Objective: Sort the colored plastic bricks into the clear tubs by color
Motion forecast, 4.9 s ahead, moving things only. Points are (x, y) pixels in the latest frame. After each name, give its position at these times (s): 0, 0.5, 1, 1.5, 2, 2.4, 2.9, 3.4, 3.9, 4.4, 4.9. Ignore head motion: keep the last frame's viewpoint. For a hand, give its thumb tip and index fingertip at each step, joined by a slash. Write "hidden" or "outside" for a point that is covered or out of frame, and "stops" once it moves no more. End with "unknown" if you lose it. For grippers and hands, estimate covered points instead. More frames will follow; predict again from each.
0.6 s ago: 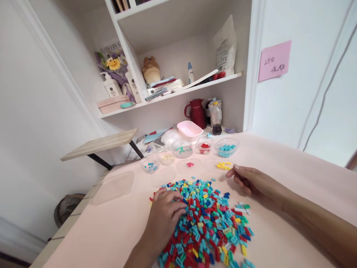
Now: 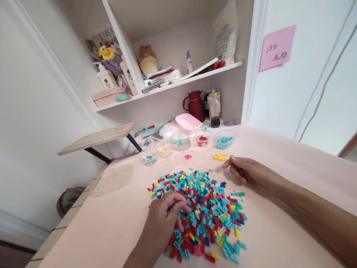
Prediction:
light blue brick: hidden hidden hidden hidden hidden hidden hidden hidden (152, 183) (142, 155) hidden
left hand: (183, 201)/(186, 208) (179, 204)/(183, 198) (199, 227)/(203, 221) (205, 234)/(208, 222) (205, 228)/(207, 227) (168, 203)/(169, 202) (173, 215)/(181, 218) (176, 214)/(180, 220) (153, 180)/(155, 180) (143, 151)/(140, 148) (130, 165)/(129, 163)

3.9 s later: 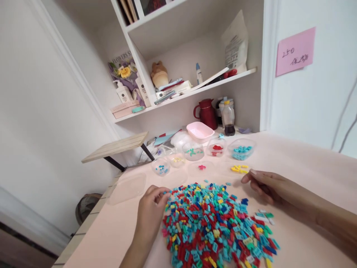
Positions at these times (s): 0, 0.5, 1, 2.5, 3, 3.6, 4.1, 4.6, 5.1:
light blue brick: (167, 194) (155, 164) hidden hidden hidden hidden hidden hidden hidden
turquoise brick: hidden hidden hidden (227, 181) (227, 181) (232, 183) (236, 185) (236, 148) hidden
left hand: (168, 191)/(170, 191) (156, 160)/(153, 156) (144, 173)/(143, 171) (161, 184)/(162, 193) (162, 183)/(162, 195) (163, 184)/(164, 196) (164, 184)/(163, 196) (160, 183)/(161, 193) (159, 183)/(160, 192)
right hand: (251, 170)/(245, 184) (251, 168)/(244, 181) (250, 172)/(246, 182) (247, 190)/(239, 189) (246, 189)/(241, 193) (242, 188)/(231, 185) (246, 189)/(238, 189) (244, 150)/(240, 153) (239, 154)/(234, 157)

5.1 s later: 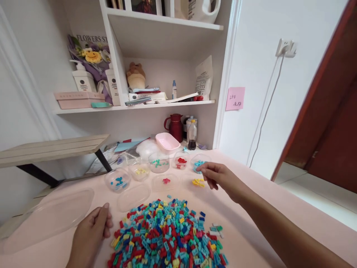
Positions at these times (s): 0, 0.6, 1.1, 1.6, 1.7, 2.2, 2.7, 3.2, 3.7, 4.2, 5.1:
pair of dark blue bricks: (202, 215) (202, 215) (202, 215) (202, 215) (202, 215) (205, 218) (202, 217) (206, 212) (203, 210) (164, 187) (131, 200)
right hand: (203, 171)/(198, 173) (215, 210)/(208, 212) (211, 220)/(200, 212) (223, 225)/(210, 216) (219, 223)/(206, 213) (211, 225)/(203, 220) (208, 219)/(203, 220) (210, 214)/(206, 214) (205, 213)/(203, 212) (162, 195)/(160, 192) (183, 180)/(182, 188)

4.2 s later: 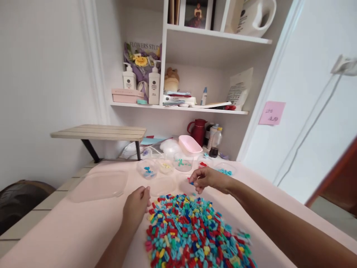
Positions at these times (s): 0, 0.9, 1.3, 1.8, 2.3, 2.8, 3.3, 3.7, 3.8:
pair of dark blue bricks: (192, 182) (158, 187) stops
dark blue brick: hidden hidden (213, 200) (211, 202) (212, 203) (204, 196) (167, 182) stops
right hand: (194, 187)/(191, 185) (217, 178)/(213, 186) (224, 191)/(219, 196) (215, 204)/(210, 200) (218, 204)/(217, 205) (207, 197)/(207, 199) (173, 178)/(173, 180) (209, 186)/(206, 190) (217, 189)/(213, 194)

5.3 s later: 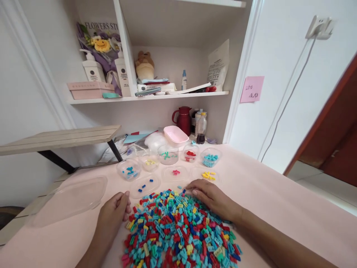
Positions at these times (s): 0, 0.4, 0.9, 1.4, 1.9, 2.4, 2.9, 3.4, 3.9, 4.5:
dark blue brick: (184, 191) (183, 192) (184, 193) (171, 178) (148, 186) stops
right hand: (193, 192)/(186, 194) (191, 193)/(184, 197) (189, 197)/(181, 198) (174, 189)/(168, 183) (182, 178)/(177, 180) (210, 192)/(201, 192) (218, 201)/(207, 201) (215, 204)/(205, 201) (216, 204)/(207, 204) (216, 205)/(210, 203)

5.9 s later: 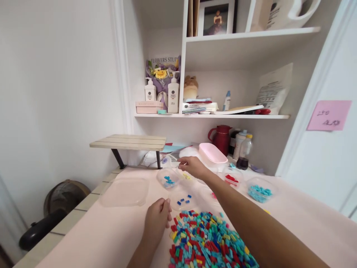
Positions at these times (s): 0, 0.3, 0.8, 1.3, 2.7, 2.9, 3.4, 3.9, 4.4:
turquoise brick: hidden hidden hidden hidden (272, 240) (272, 240) (270, 238) (279, 182) hidden
left hand: (171, 200)/(171, 214) (173, 200)/(172, 212) (177, 200)/(173, 209) (179, 200)/(174, 208) unknown
right hand: (181, 168)/(178, 164) (209, 185)/(205, 188) (275, 220)/(263, 220) (281, 251)/(267, 240) (285, 253)/(280, 249) (286, 250)/(280, 246) (282, 241)/(277, 239) (283, 186)/(279, 183) (272, 202)/(262, 200)

